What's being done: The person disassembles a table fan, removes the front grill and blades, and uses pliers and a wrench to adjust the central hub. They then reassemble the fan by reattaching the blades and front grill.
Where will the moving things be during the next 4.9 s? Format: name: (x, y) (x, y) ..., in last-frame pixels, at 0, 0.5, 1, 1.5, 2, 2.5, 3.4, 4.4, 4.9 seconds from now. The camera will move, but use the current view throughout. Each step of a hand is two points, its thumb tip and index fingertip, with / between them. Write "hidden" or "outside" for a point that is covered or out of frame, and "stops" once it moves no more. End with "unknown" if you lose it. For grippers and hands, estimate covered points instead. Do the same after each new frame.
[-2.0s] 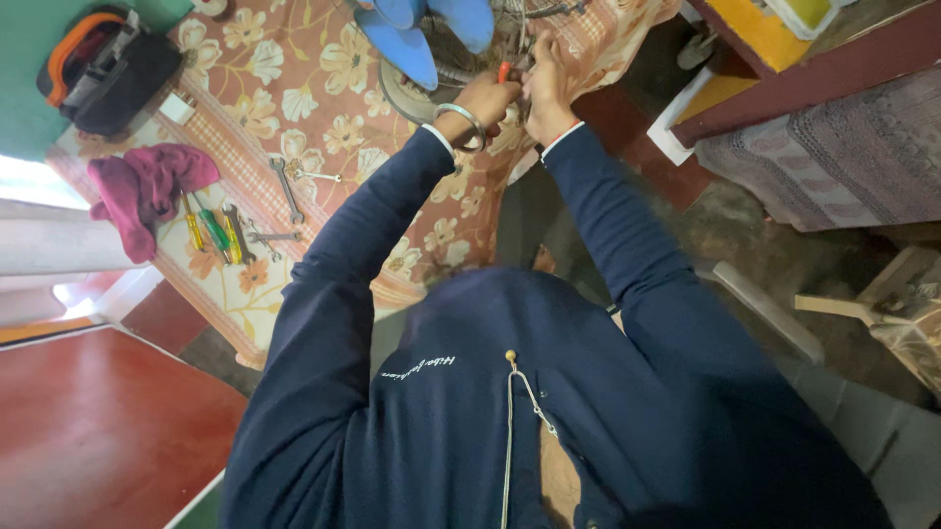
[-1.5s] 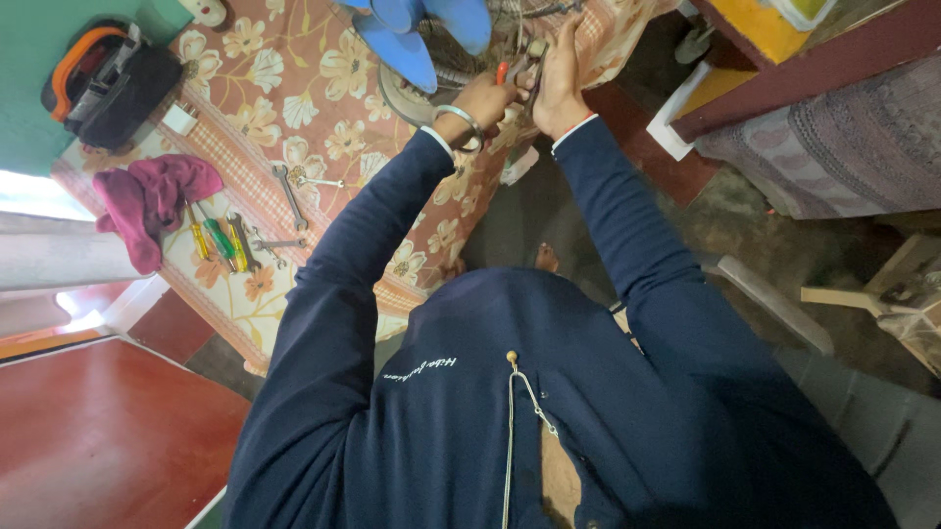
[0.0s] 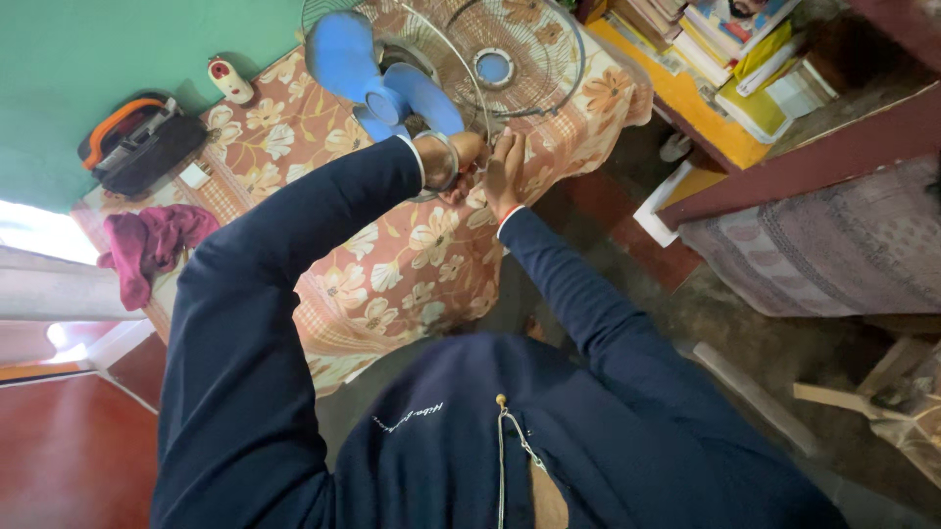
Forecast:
orange-handled pliers: (468, 173) (474, 167) (474, 177) (480, 155) (476, 167) (470, 174) (305, 101) (384, 254) (414, 175)
table fan with blue blades: (403, 100) (403, 100) (403, 100) (403, 100) (403, 100) (403, 100) (370, 108) (313, 160) (323, 171)
left hand: (486, 160)/(473, 164) (482, 177)/(472, 188) (481, 182)/(472, 184) (486, 171)/(483, 187) (480, 176)/(473, 178) (475, 185)/(467, 176) (285, 82)/(304, 83) (392, 255)/(388, 250) (422, 191)/(416, 188)
right hand: (509, 130)/(498, 137) (511, 135)/(500, 142) (510, 138)/(502, 144) (512, 134)/(502, 143) (510, 131)/(501, 138) (499, 130)/(494, 128) (511, 127)/(511, 118) (430, 108)/(427, 126) (430, 116)/(423, 128)

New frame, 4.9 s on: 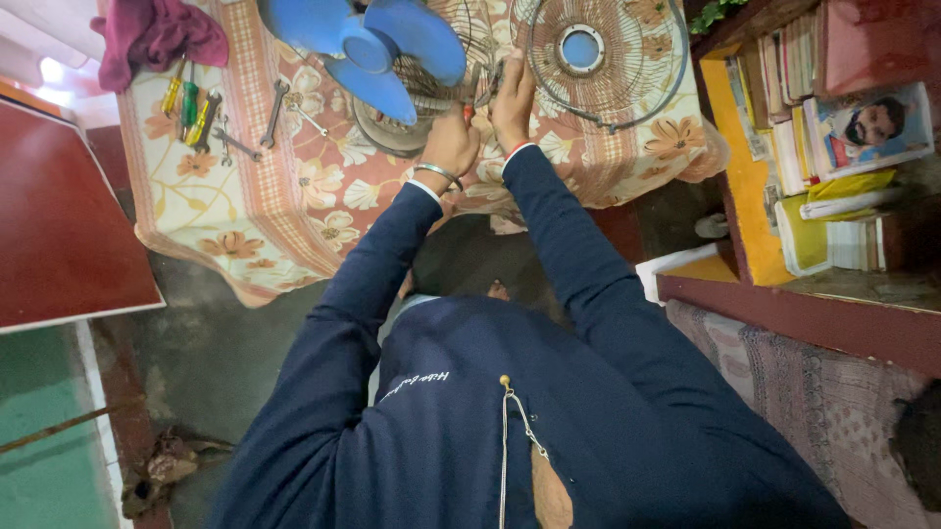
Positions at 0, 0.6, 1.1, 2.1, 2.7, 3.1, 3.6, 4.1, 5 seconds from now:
left hand: (468, 126)/(464, 119) (477, 117)/(466, 118) (481, 122)/(475, 123) (475, 127)/(475, 132) (471, 123)/(461, 117) (470, 125)/(460, 118) (473, 121)/(461, 124) (479, 114)/(469, 123) (479, 108)/(467, 116)
right hand: (518, 57)/(503, 64) (516, 58)/(506, 77) (515, 60)/(505, 76) (519, 57)/(505, 78) (519, 51)/(503, 73) (519, 54)/(504, 75) (522, 55)/(509, 74) (518, 53)/(507, 70) (552, 55)/(511, 23)

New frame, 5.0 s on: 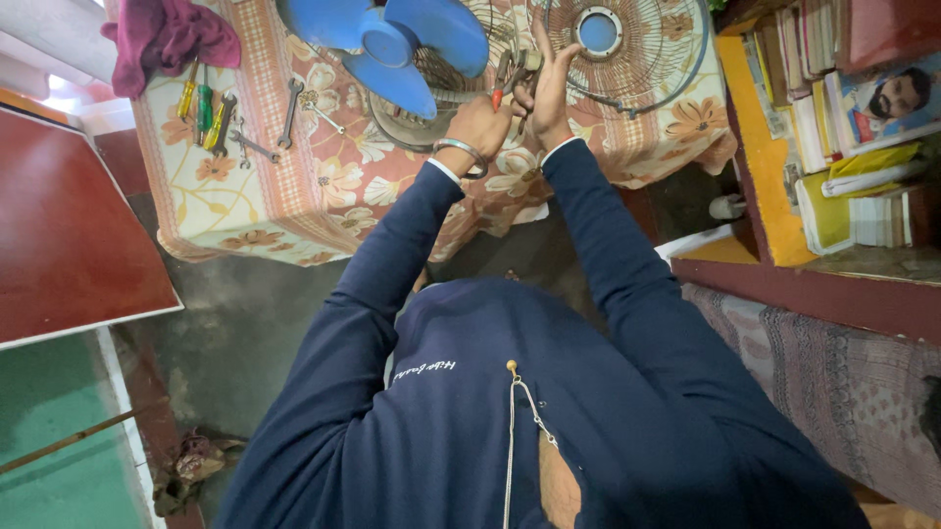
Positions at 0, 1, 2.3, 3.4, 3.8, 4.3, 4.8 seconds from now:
orange-handled pliers: (498, 93) (500, 103) (503, 94) (510, 70) (500, 98) (494, 85) (497, 94)
right hand: (583, 48)/(535, 16) (552, 40)/(522, 29) (553, 38)/(522, 37) (546, 41)/(521, 39) (546, 44)/(521, 42) stops

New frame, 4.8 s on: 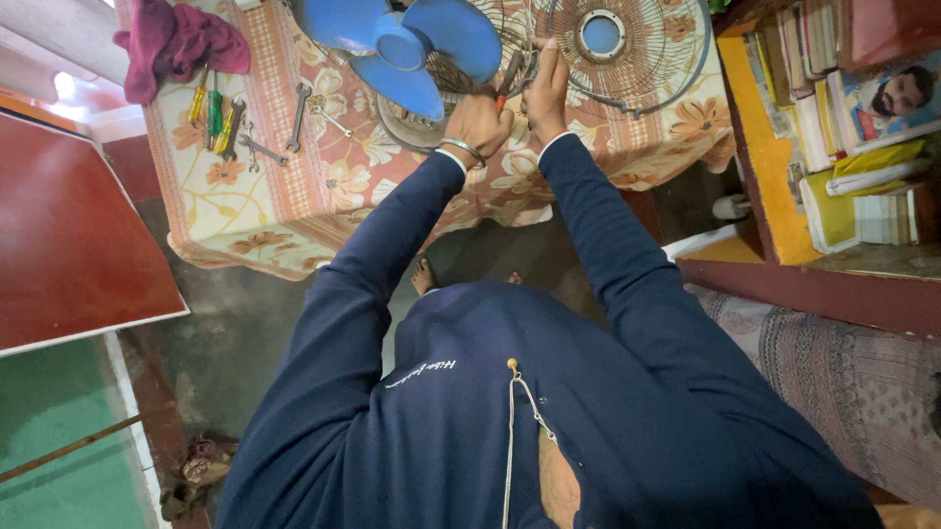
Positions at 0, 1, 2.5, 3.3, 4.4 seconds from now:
left hand: (506, 108)/(489, 121) (515, 93)/(508, 116) (505, 111)/(498, 109) (521, 106)/(511, 116) (514, 109)/(509, 123)

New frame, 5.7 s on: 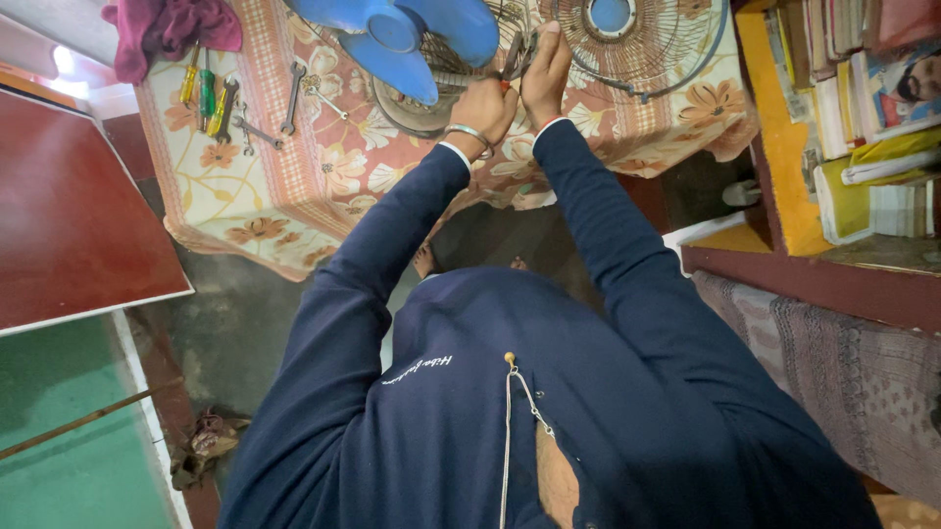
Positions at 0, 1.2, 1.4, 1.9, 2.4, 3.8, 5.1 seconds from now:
orange-handled pliers: (506, 79) (505, 75) (517, 67) (494, 104) (491, 129) (474, 135) (488, 90)
dark metal wrench: hidden hidden hidden (527, 89) (530, 103) (572, 78) hidden
left hand: (513, 91)/(497, 101) (512, 87)/(499, 97) (512, 110)/(506, 102) (507, 111)/(505, 133) (501, 136)/(494, 156) (489, 138)/(484, 149) (493, 104)/(494, 84)
right hand: (554, 30)/(535, 41) (555, 27)/(536, 38) (554, 31)/(532, 43) (578, 36)/(530, 30) (547, 62)/(532, 53) (568, 81)/(572, 61) (578, 15)/(607, 24)

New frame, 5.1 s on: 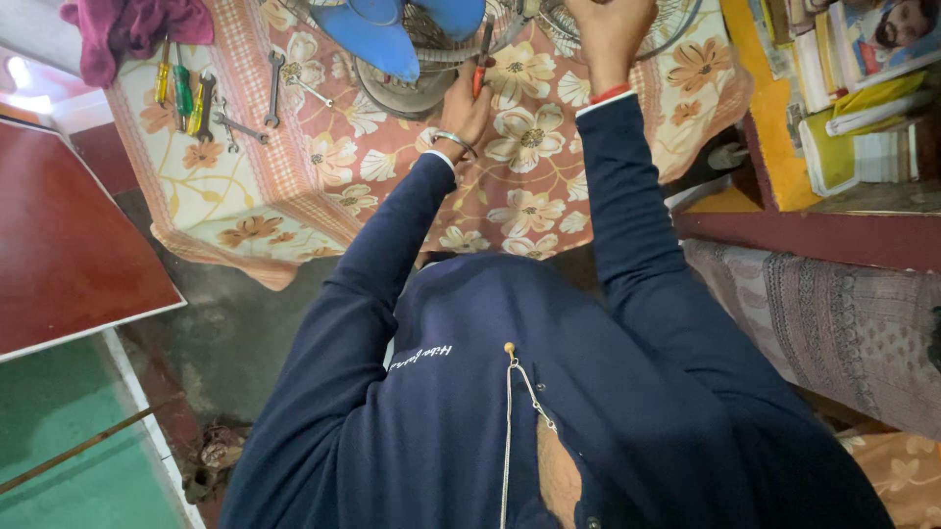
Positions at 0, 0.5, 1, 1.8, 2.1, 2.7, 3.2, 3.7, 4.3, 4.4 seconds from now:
dark metal wrench: hidden hidden hidden (571, 20) (566, 21) (566, 17) (556, 36) (558, 22) (548, 19) (548, 23)
left hand: (486, 85)/(485, 63) (487, 85)/(486, 64) (486, 92)/(485, 70) (491, 97)/(486, 90) (491, 96)/(489, 85) (492, 96)/(489, 86) (488, 97)/(493, 76) (490, 96)/(491, 76) (491, 91)/(483, 81) (488, 92)/(482, 83)

